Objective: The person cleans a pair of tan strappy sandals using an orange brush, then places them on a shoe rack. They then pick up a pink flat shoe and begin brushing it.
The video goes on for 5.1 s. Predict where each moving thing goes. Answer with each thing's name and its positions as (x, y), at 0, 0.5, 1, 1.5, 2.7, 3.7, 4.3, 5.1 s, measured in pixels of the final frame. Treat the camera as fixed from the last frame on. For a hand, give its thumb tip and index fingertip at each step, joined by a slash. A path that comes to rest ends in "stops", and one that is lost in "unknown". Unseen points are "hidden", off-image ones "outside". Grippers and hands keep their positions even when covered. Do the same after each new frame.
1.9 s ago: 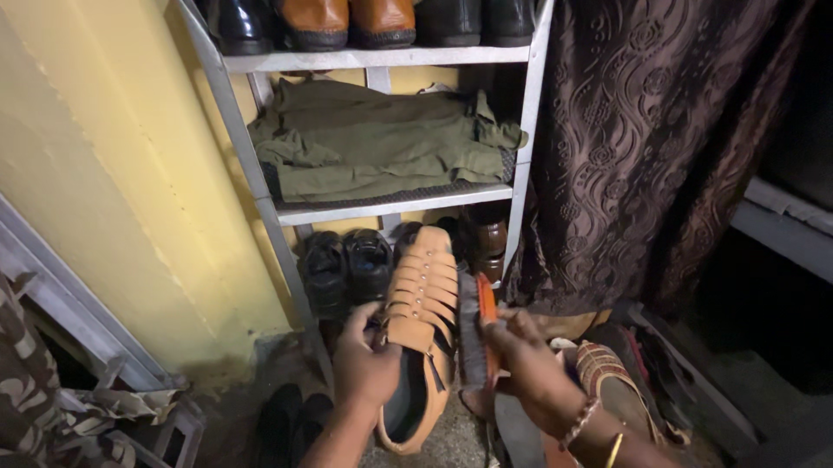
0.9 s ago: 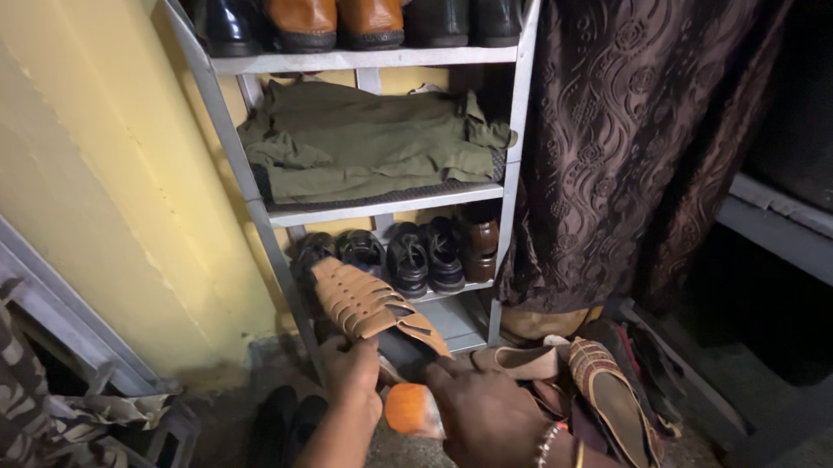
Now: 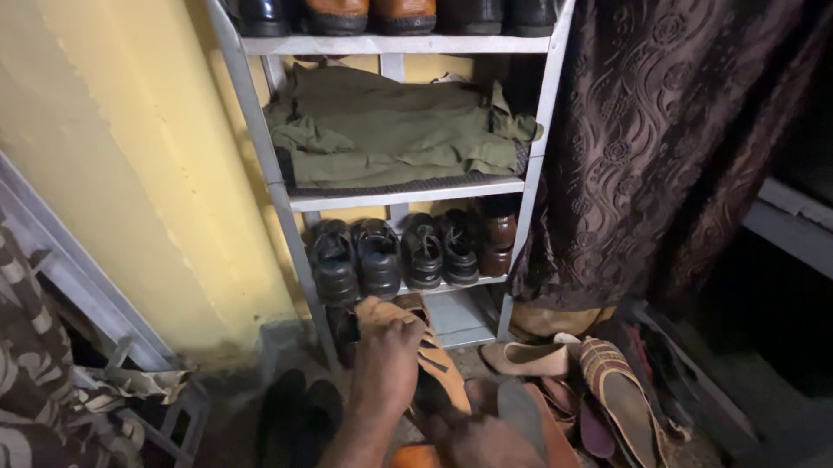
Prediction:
tan strappy sandal: (423, 358) (480, 344) (533, 327) (534, 322) (462, 319) stops
orange shoe brush: (416, 458) (476, 400) (520, 359) (526, 349) (516, 427) (539, 446) outside (521, 440)
pink flat shoe: (482, 394) (482, 394) (482, 394) (482, 394) (482, 394) (482, 394) (482, 394) (512, 397)
dark grey-soled slipper: (521, 411) hidden hidden hidden (523, 388) (472, 432) stops
reddish-brown slipper: (554, 436) (554, 436) (554, 436) (554, 436) (554, 436) (536, 413) hidden hidden
left hand: (408, 341)/(414, 330) (422, 357)/(412, 334) (423, 429)/(421, 408) (426, 421)/(415, 361) (452, 373)/(438, 333) (445, 370)/(426, 332) (462, 382)/(445, 345) (461, 379)/(446, 339)
right hand: (445, 448)/(435, 428) (499, 418)/(509, 408) (532, 370)/(544, 351) (526, 365)/(539, 353) (496, 434)/(533, 422) outside/(549, 436) (480, 466)/(501, 450) (538, 448)/(542, 429)

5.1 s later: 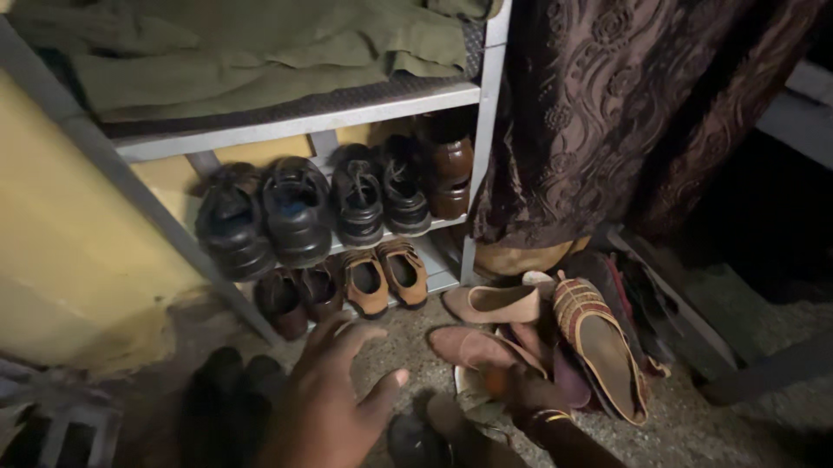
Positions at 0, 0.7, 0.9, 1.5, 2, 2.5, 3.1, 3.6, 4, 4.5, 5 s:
orange shoe brush: (495, 381) (411, 386) (489, 375) (394, 313) (358, 389) (487, 246) (394, 238) (452, 197) (459, 201) (372, 264) (453, 208)
pink flat shoe: (482, 350) (313, 383) (328, 390) (335, 372) (272, 313) (303, 340) outside outside outside outside outside
left hand: (403, 372)/(380, 318) (345, 311)/(382, 334) (329, 308)/(381, 306) (337, 303)/(377, 310) (271, 265)/(310, 257) (296, 275)/(352, 275) (260, 289)/(373, 256) (392, 391)/(325, 293) (380, 410)/(337, 300) (356, 428)/(346, 315) (323, 351)/(335, 320)
right hand: (513, 388)/(516, 367) (364, 424)/(401, 361) (462, 361)/(465, 313) (382, 342)/(404, 310) (370, 433)/(384, 366) (504, 263)/(512, 227) (414, 299)/(424, 216) (472, 277)/(475, 211) (470, 310)/(459, 211) (439, 291)/(421, 227) (462, 259)/(462, 202)

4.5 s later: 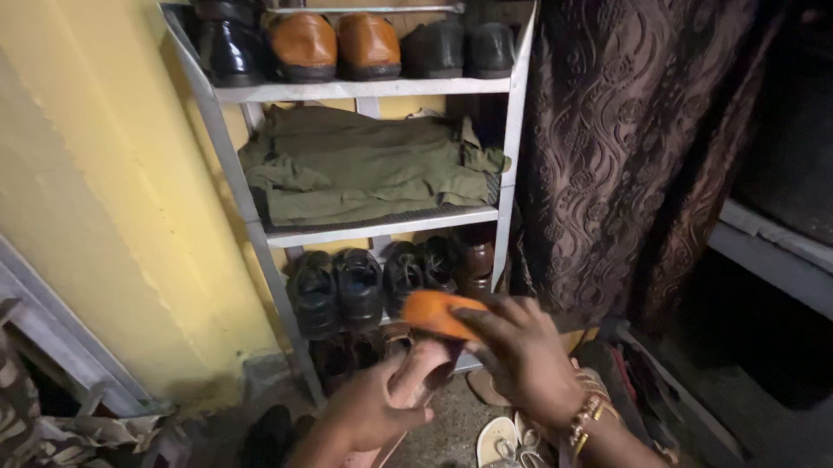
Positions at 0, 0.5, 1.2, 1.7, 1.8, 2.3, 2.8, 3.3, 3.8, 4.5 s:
orange shoe brush: (445, 316) (491, 288) (478, 331) (442, 318) (430, 339) (417, 354) (417, 388) (430, 336) (398, 403) (396, 376)
pink flat shoe: (416, 383) (416, 386) (397, 359) (386, 362) (385, 364) (365, 357) (349, 350) (384, 362) (374, 350) (354, 344)
left hand: (431, 417)/(421, 353) (403, 378)/(407, 363) (379, 347)/(385, 359) (369, 361)/(388, 374) (369, 361)/(388, 373) (369, 357)/(388, 369) (373, 349)/(391, 359) (377, 349)/(395, 358) (377, 341)/(396, 349) (348, 315)/(378, 321)
right hand: (483, 335)/(474, 296) (496, 317)/(496, 285) (494, 341)/(484, 327) (458, 369)/(453, 319) (452, 388)/(436, 338) (441, 411)/(425, 352) (440, 419)/(417, 368) (448, 387)/(434, 335) (440, 415)/(414, 355) (420, 410)/(416, 346)

